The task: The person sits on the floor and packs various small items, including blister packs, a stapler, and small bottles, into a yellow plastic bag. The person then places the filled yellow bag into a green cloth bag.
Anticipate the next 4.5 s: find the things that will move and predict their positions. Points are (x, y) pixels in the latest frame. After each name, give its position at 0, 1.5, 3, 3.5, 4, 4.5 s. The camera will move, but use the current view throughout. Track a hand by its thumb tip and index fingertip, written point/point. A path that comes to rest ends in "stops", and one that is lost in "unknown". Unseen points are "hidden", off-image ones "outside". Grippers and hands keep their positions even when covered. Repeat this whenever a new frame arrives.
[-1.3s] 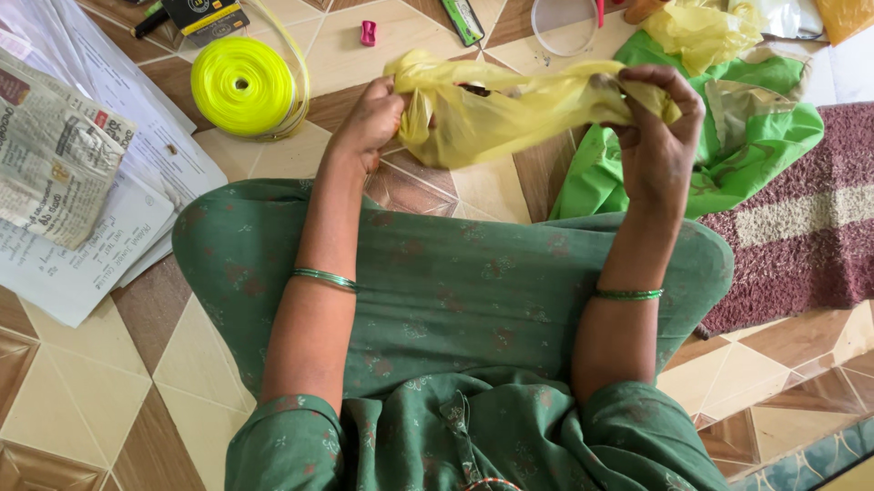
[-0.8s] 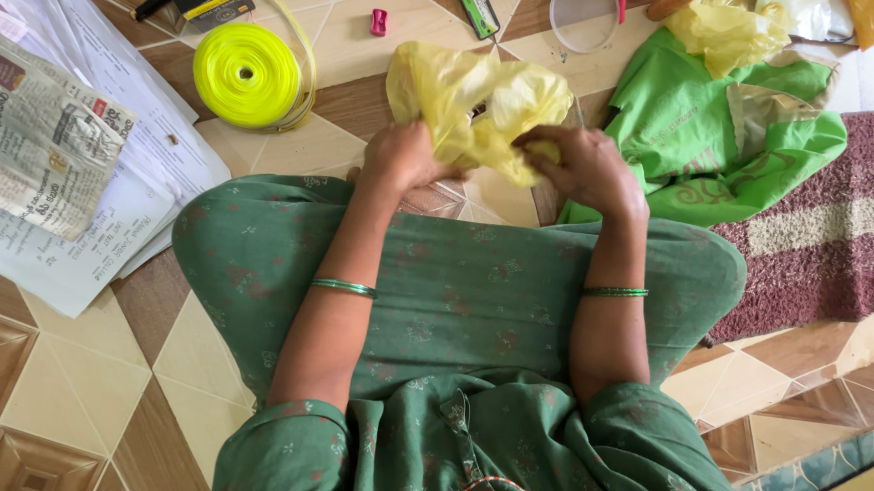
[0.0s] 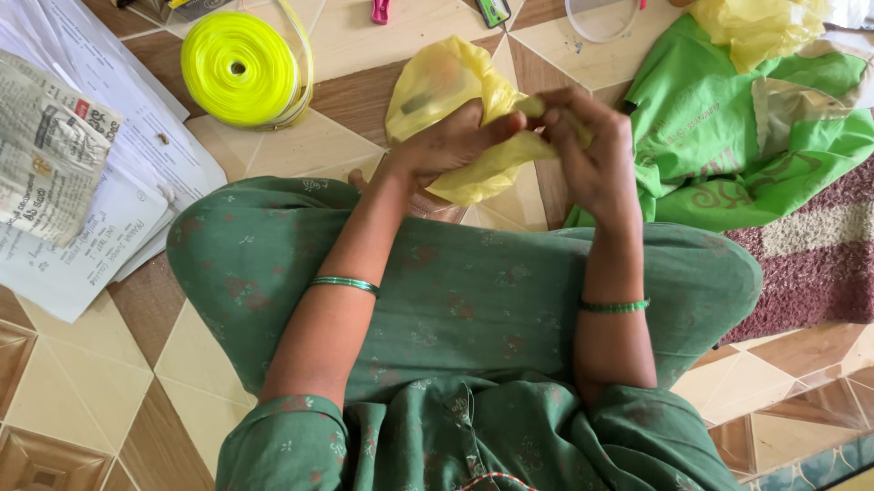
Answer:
filled yellow plastic bag: (457, 116) (454, 132) (454, 131) (469, 150) (476, 139) (466, 144)
left hand: (527, 125)/(529, 138) (507, 130)/(487, 126) (483, 108)/(489, 134) (478, 102)/(484, 96) (475, 78)/(495, 89) (478, 93)/(505, 83)
right hand: (549, 107)/(532, 100) (481, 136)/(479, 97) (507, 112)/(497, 69) (497, 106)/(511, 67) (559, 78)/(554, 79) (506, 96)/(495, 119)

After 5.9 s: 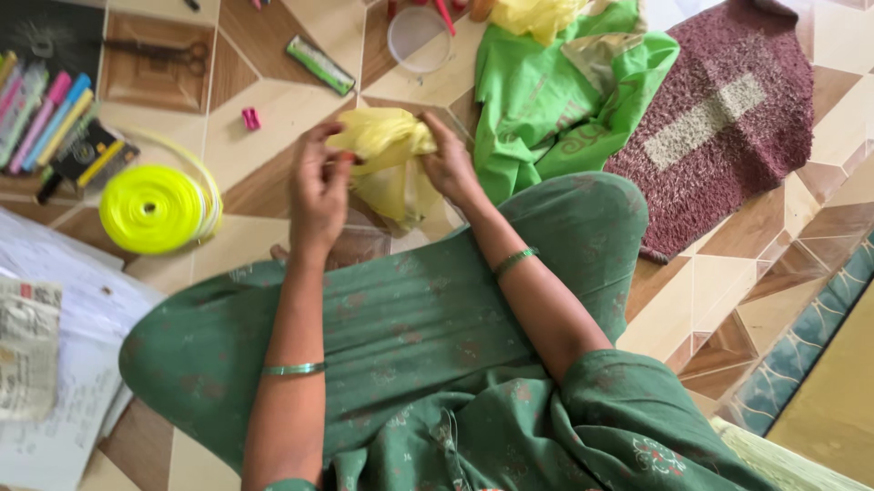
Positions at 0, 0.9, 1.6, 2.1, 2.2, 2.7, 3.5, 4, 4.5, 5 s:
filled yellow plastic bag: (386, 157) (681, 100) (753, 61) (637, 16) (628, 11) (648, 95) stops
empty yellow plastic bag: (535, 15) (535, 15) (535, 15) (535, 15) (535, 15) (535, 15) (535, 15) (535, 15) (535, 15) outside
green cloth bag: (563, 95) (567, 90) (630, 58) (650, 61) (667, 54) (589, 96) (598, 125) (624, 115) (625, 117) (644, 107)
left hand: (347, 156)/(343, 130) (512, 138)/(494, 138) (584, 4)/outside outside outside (593, 17)/outside (542, 164)/(549, 121) (433, 191)/(440, 172) (404, 169)/(409, 157) (416, 160)/(422, 152)
right hand: (425, 153)/(420, 115) (700, 132)/(707, 113) (775, 126)/(770, 100) (643, 28)/(630, 7) (641, 9)/outside (603, 99)/(643, 84) (668, 82)/(681, 54) (560, 145)/(562, 129) (574, 135)/(575, 123) (537, 17)/outside

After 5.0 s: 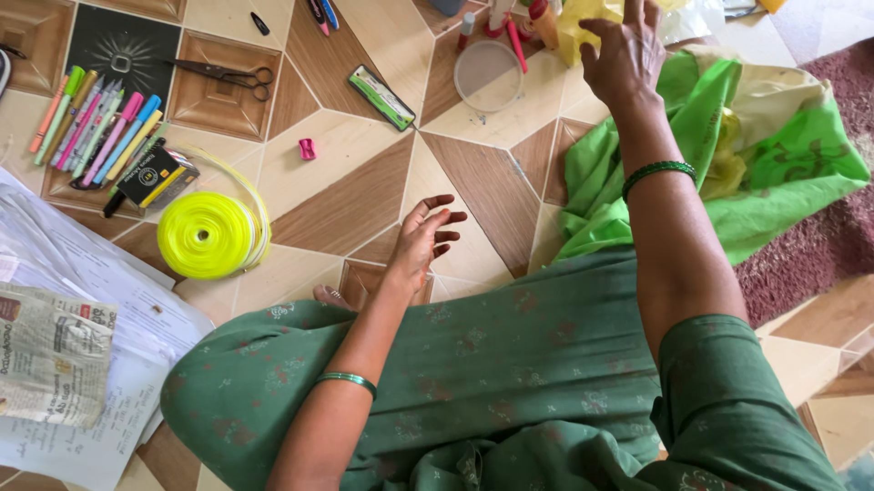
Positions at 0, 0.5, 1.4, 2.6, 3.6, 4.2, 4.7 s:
empty yellow plastic bag: (587, 25) (482, 157) (414, 209) (381, 221) (402, 168) (413, 182) (415, 203)
small peach bottle with red cap: (545, 23) hidden hidden hidden hidden hidden (546, 77)
left hand: (445, 212)/(453, 202) (425, 196)/(418, 189) (440, 236)/(435, 246) (447, 249)/(410, 179) (444, 234)/(423, 188) (452, 246)/(435, 214) (429, 237)/(446, 213)
right hand: (585, 53)/(586, 24) (452, 233)/(451, 185) (481, 176)/(483, 138) (448, 205)/(439, 188) (543, 69)/(563, 44) (565, 62)/(580, 60) (558, 96)/(576, 45)

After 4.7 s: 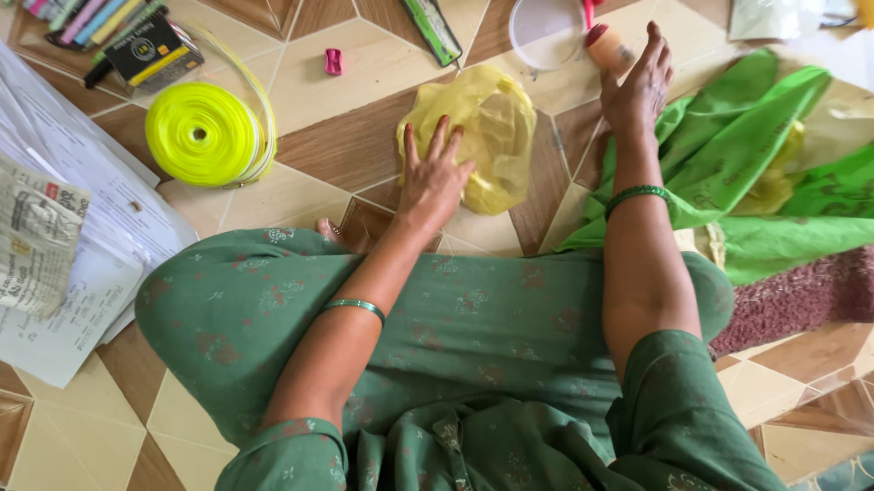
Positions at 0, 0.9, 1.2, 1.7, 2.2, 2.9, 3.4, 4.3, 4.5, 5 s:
empty yellow plastic bag: (474, 134) (425, 140) (406, 122) (447, 121) (435, 124) (479, 120) (484, 121) (477, 151) (467, 150) (456, 143)
left hand: (450, 179)/(474, 159) (353, 101)/(379, 85) (345, 119)/(370, 103) (442, 124)/(428, 91) (464, 150)/(469, 128) (451, 147)/(467, 131) (458, 140)/(442, 120) (419, 118)/(425, 117) (393, 107)/(399, 105) (437, 169)/(425, 127)
right hand: (613, 75)/(652, 26) (477, 195)/(486, 126) (460, 198)/(502, 91) (498, 136)/(509, 126) (469, 172)/(463, 158) (558, 104)/(509, 94) (532, 119)/(555, 82) (450, 179)/(457, 147) (451, 170)/(462, 141) (471, 150)/(472, 111)

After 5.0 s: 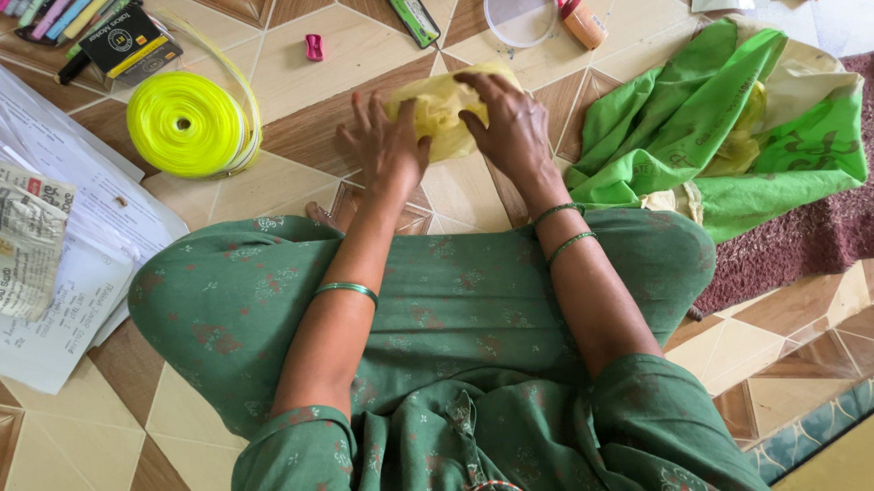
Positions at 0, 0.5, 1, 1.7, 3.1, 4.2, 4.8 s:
empty yellow plastic bag: (444, 112) (459, 111) (463, 122) (469, 113) (482, 110) (475, 125) (445, 119)
left hand: (427, 142)/(412, 99) (446, 158)/(442, 107) (474, 134)/(460, 80) (436, 133)/(430, 107) (436, 120)/(443, 90) (476, 119)/(487, 104) (420, 159)/(413, 146)
right hand: (459, 115)/(458, 75) (458, 159)/(464, 69) (494, 115)/(484, 92) (494, 98)/(507, 53) (460, 136)/(450, 125) (456, 172)/(463, 102) (486, 137)/(506, 119)

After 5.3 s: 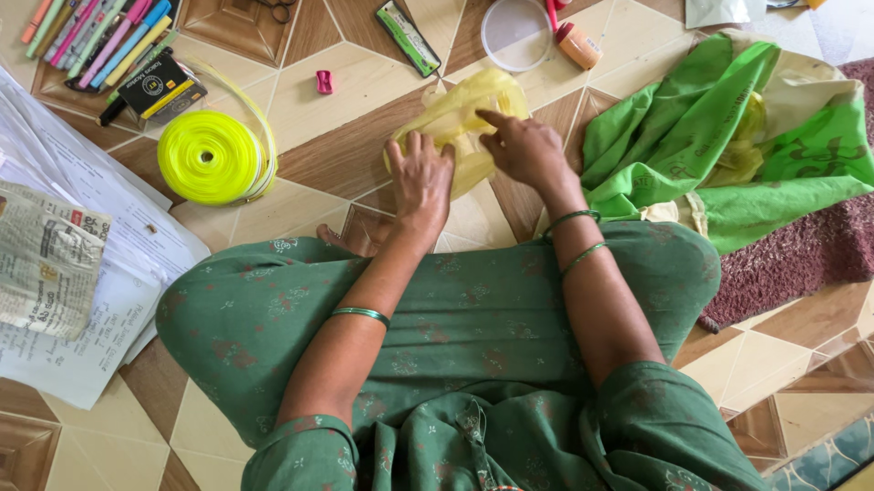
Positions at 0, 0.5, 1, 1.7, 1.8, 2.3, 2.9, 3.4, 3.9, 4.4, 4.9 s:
empty yellow plastic bag: (462, 130) (427, 150) (448, 158) (457, 138) (457, 136) (457, 135) (454, 129) (459, 126) (457, 125) (441, 109) (441, 109)
small peach bottle with red cap: (578, 46) (578, 46) (578, 46) (578, 46) (578, 46) (578, 46) (564, 47) (568, 58) (525, 75) (511, 143) (515, 156)
left hand: (430, 178)/(439, 153) (445, 173)/(456, 139) (445, 157)/(445, 136) (424, 160)/(436, 120) (428, 162)/(434, 109) (423, 175)/(407, 102) (433, 150)/(391, 88) (446, 144)/(397, 83) (449, 131)/(437, 90) (485, 150)/(491, 138) (500, 165)/(506, 145)
right hand: (483, 139)/(480, 110) (482, 136)/(483, 133) (502, 104)/(508, 113) (517, 81)/(521, 67) (513, 83)/(513, 71) (464, 182)/(472, 86) (555, 76)/(566, 31) (573, 77)/(579, 46) (524, 91)/(524, 60) (493, 156)/(498, 135) (485, 162)/(510, 139)

